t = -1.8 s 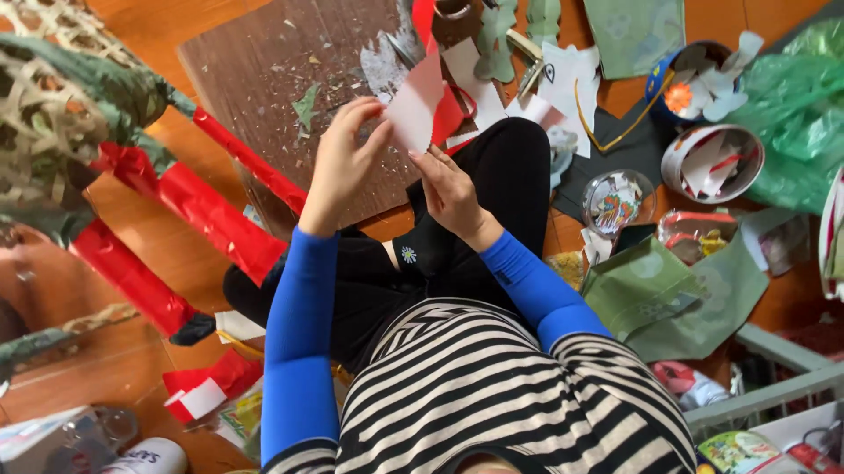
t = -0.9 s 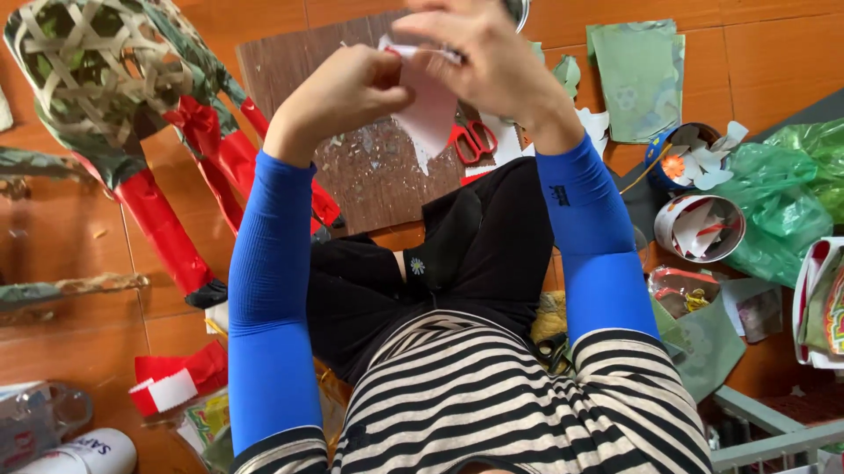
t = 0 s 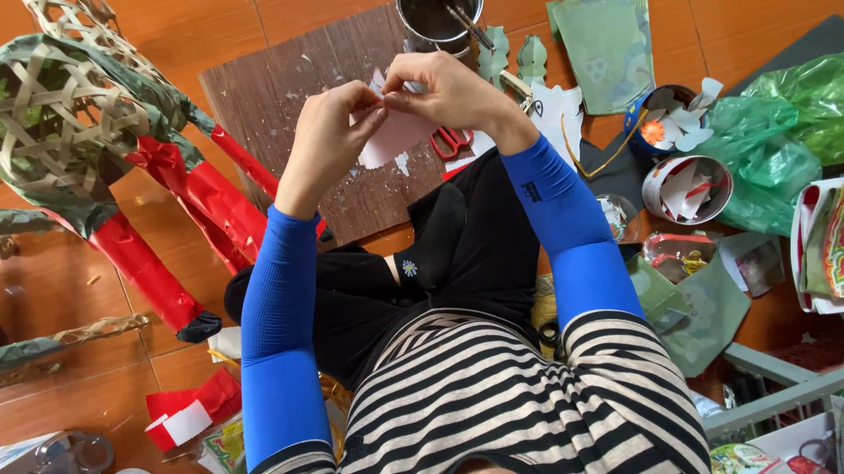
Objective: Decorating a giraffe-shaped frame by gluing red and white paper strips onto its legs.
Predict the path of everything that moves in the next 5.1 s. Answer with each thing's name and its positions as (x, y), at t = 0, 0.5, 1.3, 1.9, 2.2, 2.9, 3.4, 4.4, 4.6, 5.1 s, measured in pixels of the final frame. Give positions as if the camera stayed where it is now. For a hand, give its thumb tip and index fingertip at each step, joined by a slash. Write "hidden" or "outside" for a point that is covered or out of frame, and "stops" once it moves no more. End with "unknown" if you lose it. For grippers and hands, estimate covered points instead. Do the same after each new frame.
red and white paper strip: (393, 134) (426, 183) (446, 171) (381, 179) (373, 144) (366, 194) (368, 197) (358, 198) stops
red and white paper strip: (393, 134) (418, 187) (399, 217) (377, 196) (371, 146) (339, 159) (344, 159) (353, 167) stops
thin glue stick: (470, 26) (470, 26) (470, 26) (470, 26) (470, 26) (482, 18) (449, 57) (365, 230) (409, 239) (388, 262)
left hand: (384, 113)/(379, 114) (411, 169)/(404, 170) (398, 199)/(403, 194) (374, 171)/(364, 156) (393, 209)/(378, 192) (383, 234)/(369, 227) (378, 234)/(371, 226) (376, 227)/(378, 229) (364, 217)/(372, 214) (353, 217)/(360, 207)
right hand: (384, 104)/(389, 101) (403, 162)/(411, 162) (424, 150)/(424, 160) (393, 191)/(384, 159) (378, 136)/(374, 122) (490, 28)/(491, 35) (466, 95)/(466, 81) (412, 242)/(390, 229) (440, 256)/(424, 248) (441, 283)/(425, 271)

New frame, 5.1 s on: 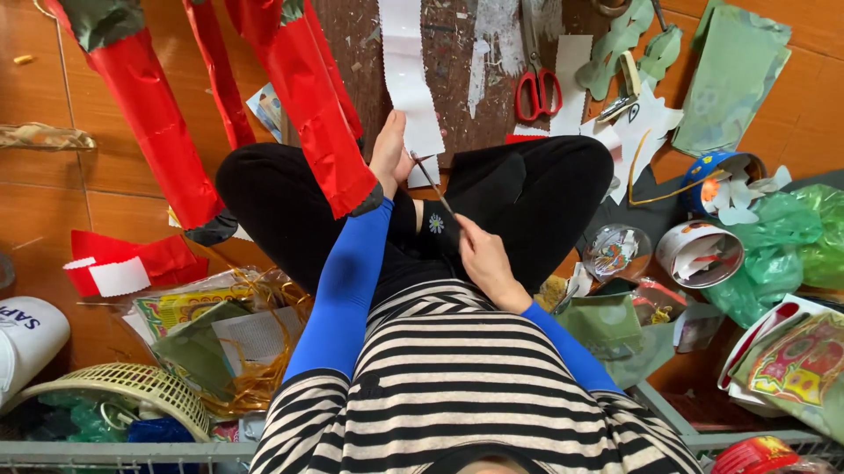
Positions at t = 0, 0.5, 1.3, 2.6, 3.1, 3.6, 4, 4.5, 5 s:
woven bamboo giraffe frame with red legs: (198, 26) (198, 26) (198, 26) (198, 26) (198, 26) (198, 26) (198, 26) outside outside
red and white paper strip: (411, 86) (431, 126) (460, 126) (260, 32) (250, 23) (227, 71) (241, 55) (278, 62) (137, 64)
thin glue stick: (437, 192) (450, 76) outside (716, 61) stops
left hand: (398, 110)/(407, 101) (420, 171)/(425, 164) (455, 172)/(462, 147) (168, 91)/(153, 93) (127, 60)/(125, 80) (146, 84)/(151, 128) (225, 75)/(218, 40) outside/(207, 23) (127, 39)/(113, 24)
right hand: (469, 234)/(458, 214) (462, 122)/(454, 100) (636, 36)/outside outside/(331, 8) outside outside/(297, 7) (285, 6)/(304, 27) (325, 32)/(324, 57) (131, 2)/(166, 37)

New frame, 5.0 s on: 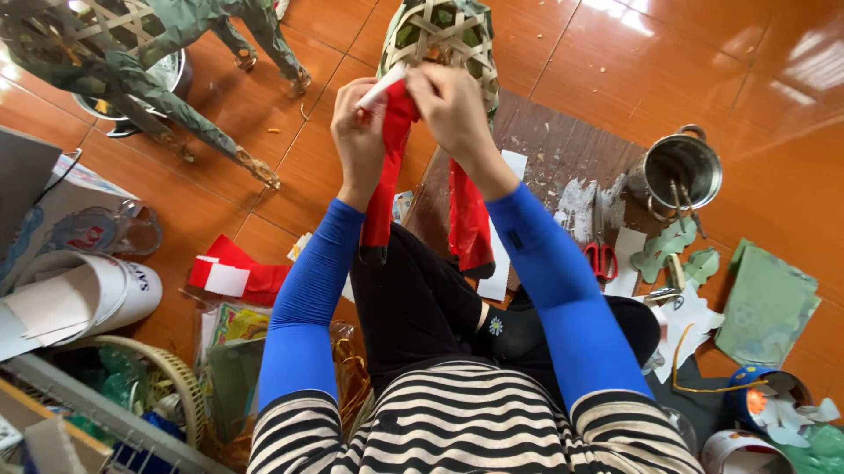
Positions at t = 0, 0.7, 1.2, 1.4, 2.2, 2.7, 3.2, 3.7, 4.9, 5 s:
woven bamboo giraffe frame with red legs: (433, 72) (435, 103) (445, 98) (440, 101) (429, 116) (435, 133) (444, 174) stops
red and white paper strip: (396, 100) (394, 110) (409, 115) (401, 116) (398, 125) stops
red and white paper strip: (498, 250) (498, 250) (498, 250) (498, 250) (498, 250) (498, 250) (498, 250) (545, 226) (477, 205) (476, 204)
thin glue stick: (690, 209) (690, 209) (690, 209) (690, 209) (690, 209) (690, 209) (690, 209) (729, 203) (509, 191) (500, 221)
left hand: (382, 99)/(383, 91) (379, 86)/(378, 88) (395, 95)/(394, 81) (375, 80)/(393, 89) (385, 230)/(365, 202) (332, 229)/(350, 210) (487, 308)/(464, 294) (484, 302)/(466, 286) (491, 258)/(469, 249) (487, 253)/(469, 248)
right hand: (409, 80)/(407, 101) (419, 124)/(408, 112) (427, 118)/(415, 116) (420, 117)/(412, 119) (452, 246)/(488, 196) (484, 254)/(483, 218) (542, 268)/(543, 266) (702, 247)/(703, 234) (525, 233)/(517, 214) (522, 260)/(512, 240)

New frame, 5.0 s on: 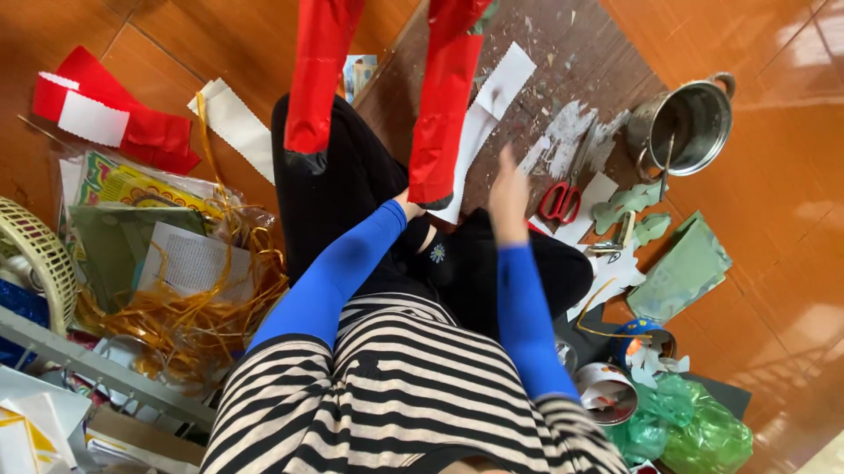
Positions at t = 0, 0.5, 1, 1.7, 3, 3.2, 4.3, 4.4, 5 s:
woven bamboo giraffe frame with red legs: (446, 39) (446, 39) (446, 39) (446, 39) outside (451, 7) (491, 26) (476, 5) outside
red and white paper strip: (480, 121) (471, 117) (511, 182) (582, 176) (636, 202) (598, 182) (469, 103) (449, 87) (478, 100)
thin glue stick: (501, 125) (500, 206) (665, 195) hidden (687, 193) stops
left hand: (471, 156)/(451, 140) (457, 152)/(458, 157) (489, 140)/(504, 152) (375, 108)/(415, 118) (423, 194)/(423, 119) (417, 216)/(420, 138) (475, 80)/(477, 77) (470, 55)/(477, 72) (465, 71)/(484, 72)
right hand: (507, 169)/(504, 143) (505, 261)/(503, 236) (643, 225)/(653, 222) (632, 191)/(647, 176) (599, 182)/(603, 183) (572, 155)/(575, 158) (529, 102)/(534, 126) (521, 127)/(529, 152) (523, 64)/(509, 88)

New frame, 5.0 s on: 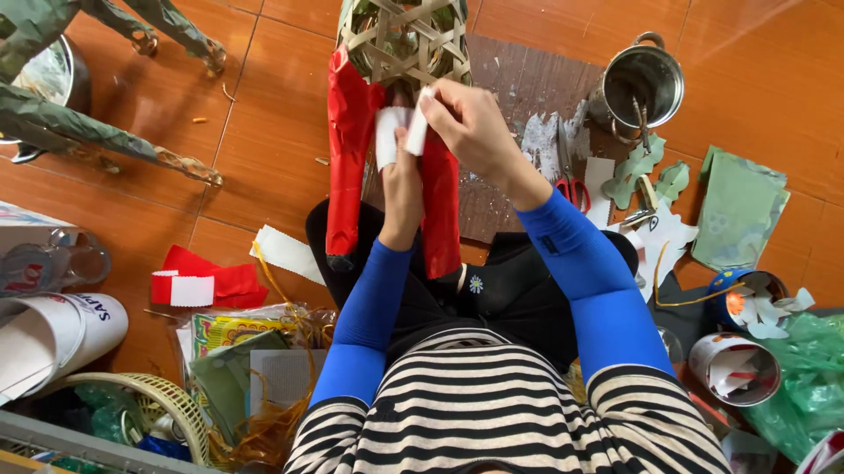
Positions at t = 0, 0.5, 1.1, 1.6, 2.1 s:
woven bamboo giraffe frame with red legs: (398, 79) (397, 78) (383, 71) (380, 63) (385, 70)
red and white paper strip: (402, 132) (389, 140) (413, 118) (431, 97) (420, 105)
left hand: (402, 133)/(417, 129) (383, 136)/(403, 124) (442, 164)/(442, 129) (430, 143)/(388, 76) (438, 156)/(383, 89)
right hand: (427, 103)/(428, 121) (412, 158)/(415, 131) (451, 144)/(449, 105) (450, 88)/(447, 74) (445, 72)/(438, 68)

